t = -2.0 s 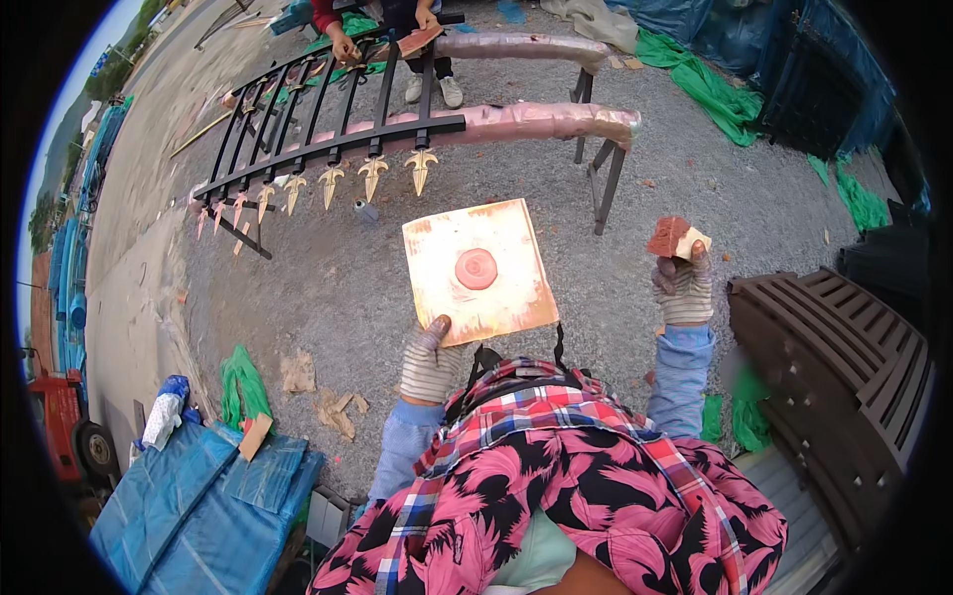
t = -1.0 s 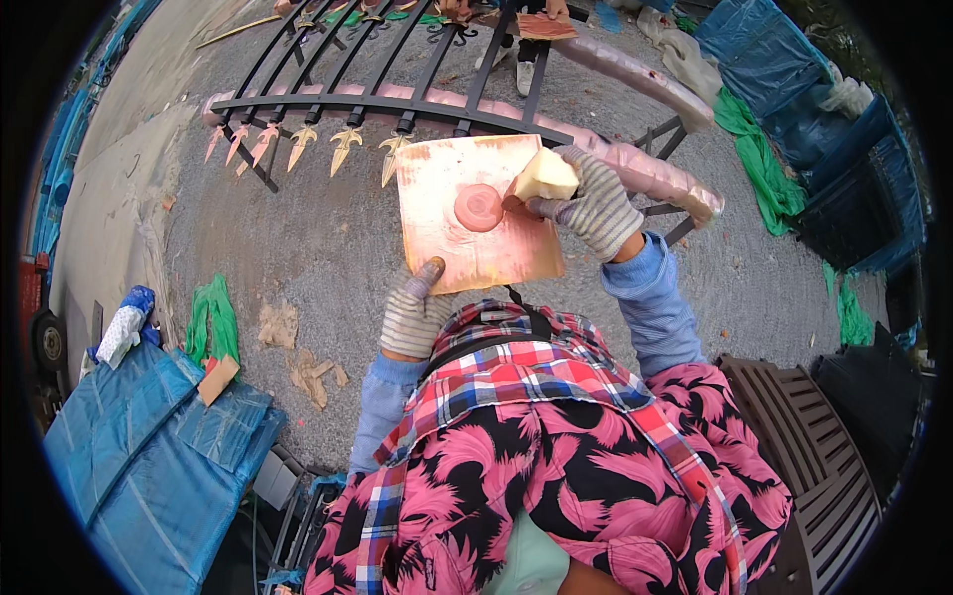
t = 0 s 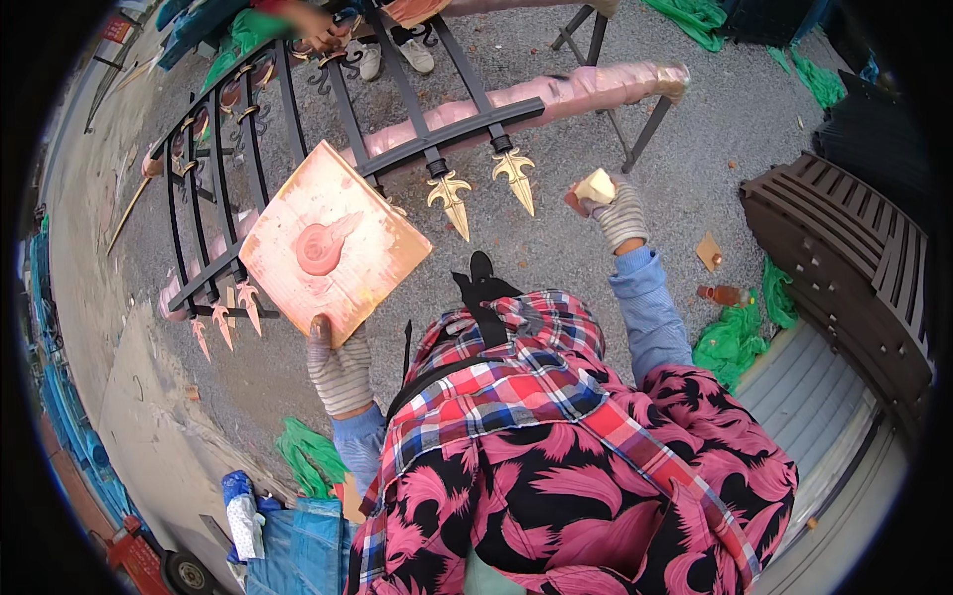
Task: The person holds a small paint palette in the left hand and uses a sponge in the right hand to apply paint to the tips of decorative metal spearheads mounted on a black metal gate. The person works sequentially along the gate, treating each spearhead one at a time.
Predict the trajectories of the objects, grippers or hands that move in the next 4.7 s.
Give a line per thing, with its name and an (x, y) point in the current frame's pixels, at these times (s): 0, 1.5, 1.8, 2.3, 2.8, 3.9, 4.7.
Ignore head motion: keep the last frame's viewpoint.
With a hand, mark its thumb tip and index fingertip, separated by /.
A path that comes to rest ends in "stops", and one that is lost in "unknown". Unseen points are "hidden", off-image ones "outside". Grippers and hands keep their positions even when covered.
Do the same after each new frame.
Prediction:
square paint palette: (331, 244) (315, 177) (321, 175) (316, 185) (314, 185) (344, 181) (344, 193)
paint-stained yellow sponge: (591, 190) (529, 177) (539, 176) (511, 172) (548, 153) (539, 190) (531, 178)
left hand: (319, 324)/(317, 290) (278, 233)/(289, 222) (284, 228)/(293, 217) (281, 242)/(289, 231) (281, 243)/(288, 230) (306, 232)/(317, 221) (313, 245)/(320, 231)
right hand: (577, 202)/(595, 177) (527, 187)/(534, 169) (526, 178)/(540, 166) (509, 182)/(518, 165) (542, 148)/(545, 145) (534, 199)/(552, 193) (512, 186)/(530, 175)

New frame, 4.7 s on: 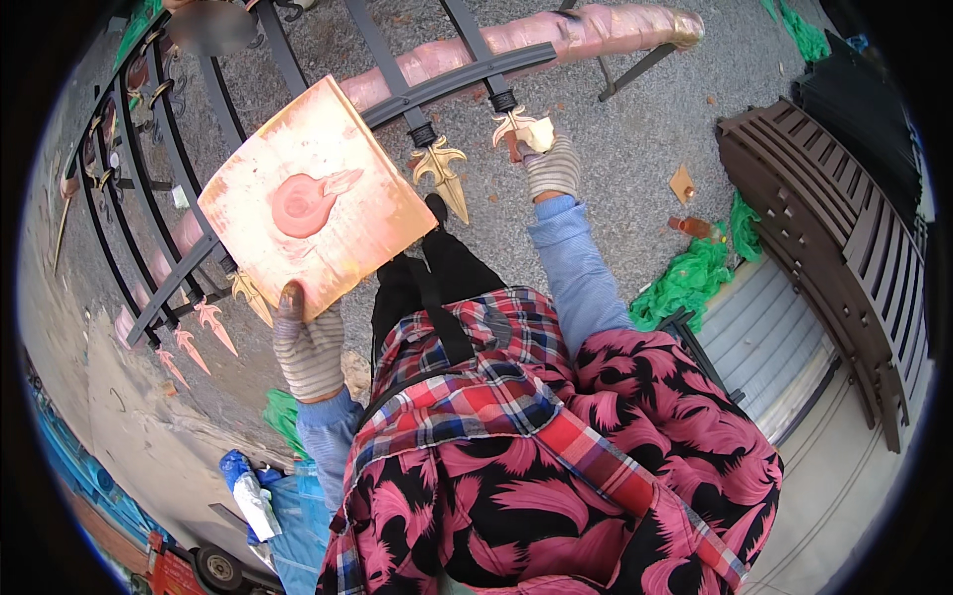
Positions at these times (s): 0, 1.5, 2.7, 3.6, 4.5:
square paint palette: (314, 199) (334, 198) (389, 180) hidden (319, 185)
paint-stained yellow sponge: (533, 137) (547, 158) (441, 179) (536, 146) (539, 120)
left hand: (294, 293)/(290, 252) (306, 285)/(307, 247) (364, 251)/(369, 217) unknown
right hand: (511, 147)/(531, 132) (543, 161)/(560, 154) (450, 188)/(456, 154) (522, 157)/(540, 145) (541, 119)/(548, 110)

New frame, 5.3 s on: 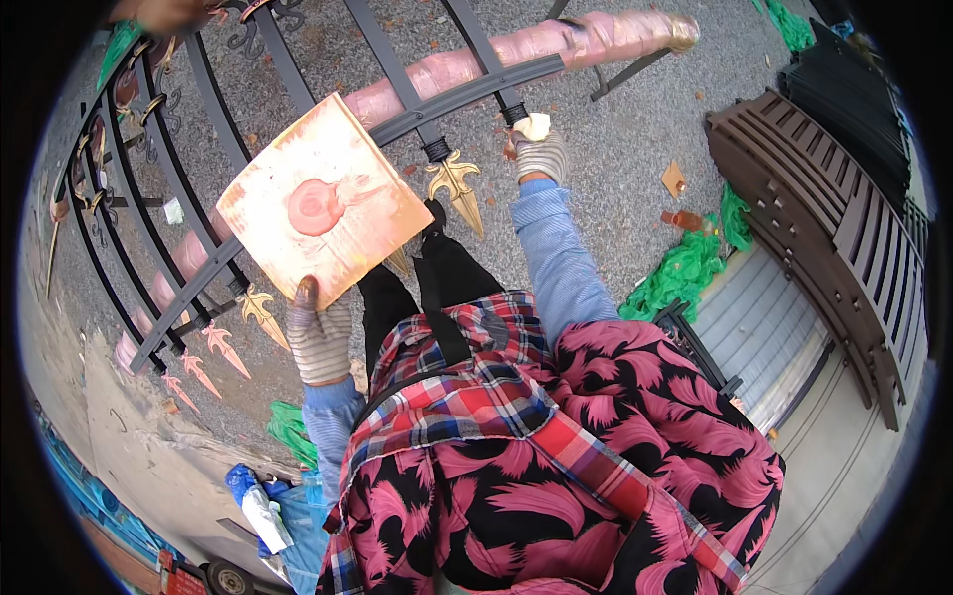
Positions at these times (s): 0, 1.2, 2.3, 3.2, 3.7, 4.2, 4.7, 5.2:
square paint palette: (323, 201) (310, 214) (317, 216) (324, 218) (319, 220) (312, 227) stops
paint-stained yellow sponge: (530, 129) (550, 144) (553, 108) (556, 144) (555, 143) (571, 140) (557, 139) (546, 153)
left hand: (308, 285)/(304, 251) (300, 301)/(293, 267) (305, 306)/(298, 269) (308, 303)/(302, 266) (306, 308)/(298, 270) stops
right hand: (512, 135)/(532, 130) (537, 145)/(553, 141) (539, 119)/(559, 113) (543, 159)/(565, 151) (550, 157)/(571, 147) (554, 145)/(574, 139) (542, 137)/(562, 140) (525, 158)/(550, 150)

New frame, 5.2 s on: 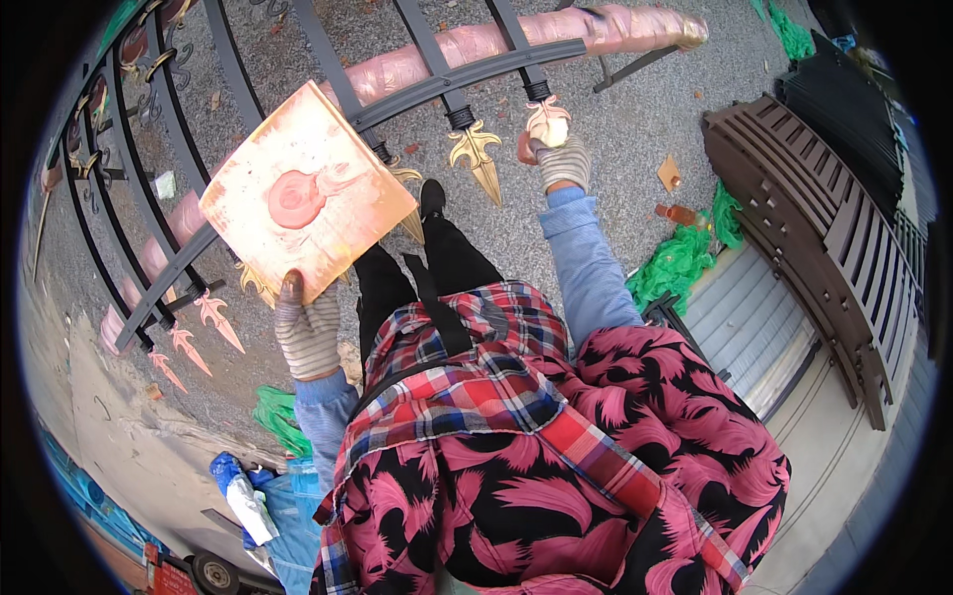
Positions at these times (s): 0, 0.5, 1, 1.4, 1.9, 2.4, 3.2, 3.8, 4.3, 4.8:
square paint palette: (305, 193) (306, 194) (302, 196) (304, 198) (293, 201) (290, 208) (298, 211) (327, 222) (307, 206) (297, 227)
paint-stained yellow sponge: (546, 134) (497, 125) (517, 123) (501, 127) (547, 136) (516, 128) (544, 189) (359, 221) (512, 186) (524, 198)
left hand: (293, 281)/(288, 244) (290, 283)/(286, 251) (289, 282)/(286, 248) (288, 284)/(286, 250) (281, 290)/(275, 256) (281, 292)/(275, 259) (279, 290)/(283, 254) (318, 297)/(314, 255) (288, 289)/(286, 256) (279, 306)/(281, 273)
right hand: (525, 138)/(549, 132) (476, 133)/(493, 129) (505, 130)/(526, 128) (478, 138)/(488, 138) (526, 140)/(551, 139) (492, 132)/(506, 133) (539, 196)/(555, 190) (365, 239)/(380, 195) (488, 198)/(516, 170) (514, 202)/(533, 193)

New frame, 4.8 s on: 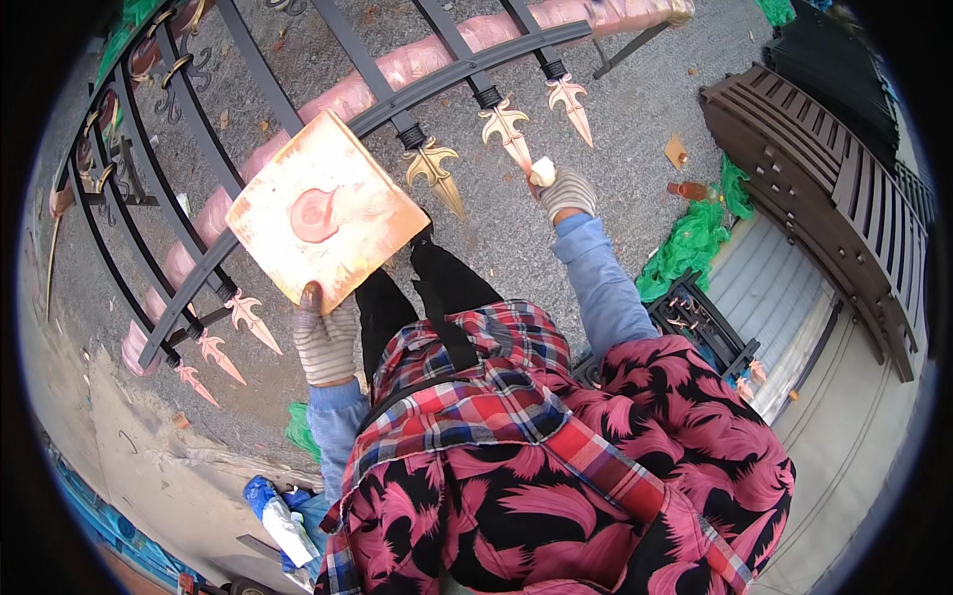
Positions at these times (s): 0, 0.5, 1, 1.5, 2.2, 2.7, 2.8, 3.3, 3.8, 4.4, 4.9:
square paint palette: (326, 213) (317, 216) (304, 224) (301, 227) (299, 223) (298, 225) (300, 224) (300, 223) (291, 230) stops
paint-stained yellow sponge: (541, 174) (519, 150) (501, 116) (499, 119) (529, 113) (528, 101) (521, 105) (518, 118) (500, 115) (522, 125) (516, 111)
left hand: (313, 290)/(311, 262) (305, 295)/(302, 266) (293, 301)/(295, 275) (291, 303)/(293, 280) (288, 304)/(289, 275) (290, 303)/(288, 273) (291, 303)/(288, 273) (291, 303)/(289, 274) (283, 307)/(284, 277) (283, 313)/(276, 283) (288, 315)/(281, 284)
right hand: (531, 179)/(548, 169) (511, 155)/(527, 152) (489, 124)/(509, 118) (486, 124)/(503, 118) (517, 119)/(537, 112) (511, 112)/(530, 109) (506, 116)/(525, 112) (496, 131)/(521, 125) (481, 125)/(498, 118) (502, 130)/(524, 122) (521, 122)/(541, 112)

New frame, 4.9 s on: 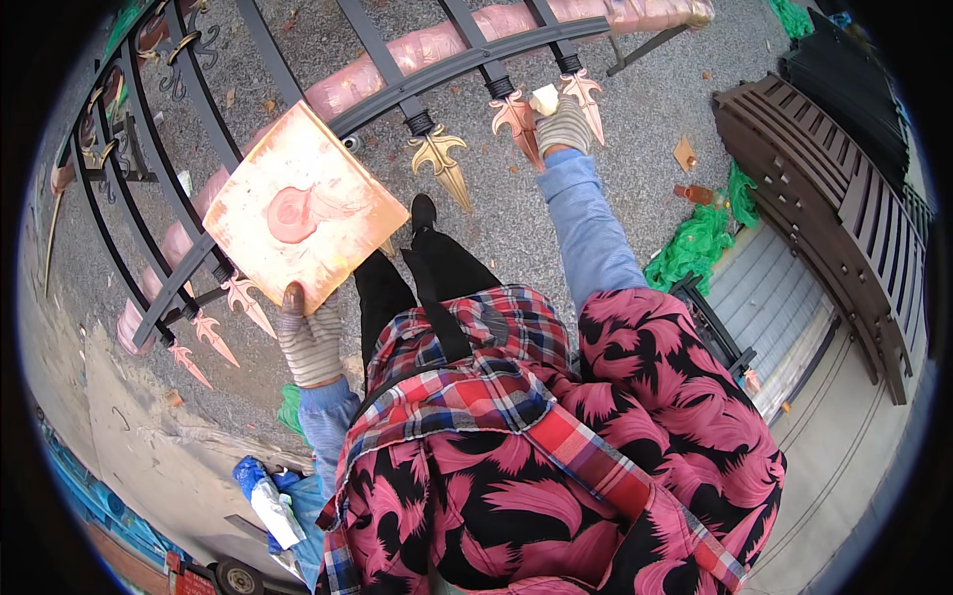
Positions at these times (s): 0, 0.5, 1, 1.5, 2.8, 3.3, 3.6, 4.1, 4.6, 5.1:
square paint palette: (304, 208) (313, 201) (305, 218) (297, 230) (270, 254) (262, 254) (262, 253) (258, 257) (264, 253) (276, 251)
paint-stained yellow sponge: (542, 101) (569, 178) (562, 202) (535, 157) (464, 130) (478, 151) (457, 137) (469, 139) (492, 103) (488, 108)
left hand: (296, 292)/(289, 259) (297, 292)/(293, 258) (297, 301)/(289, 267) (296, 310)/(285, 276) (267, 335)/(268, 300) (259, 331)/(262, 302) (257, 329)/(260, 299) (252, 335)/(255, 303) (258, 334)/(261, 301) (264, 328)/(268, 295)
right hand: (546, 112)/(567, 104) (548, 176)/(564, 170) (546, 201)/(562, 192) (531, 172)/(549, 161) (441, 137)/(461, 132) (454, 156)/(474, 150) (444, 147)/(465, 137) (454, 145)/(477, 135) (474, 116)/(497, 110) (469, 121)/(493, 118)

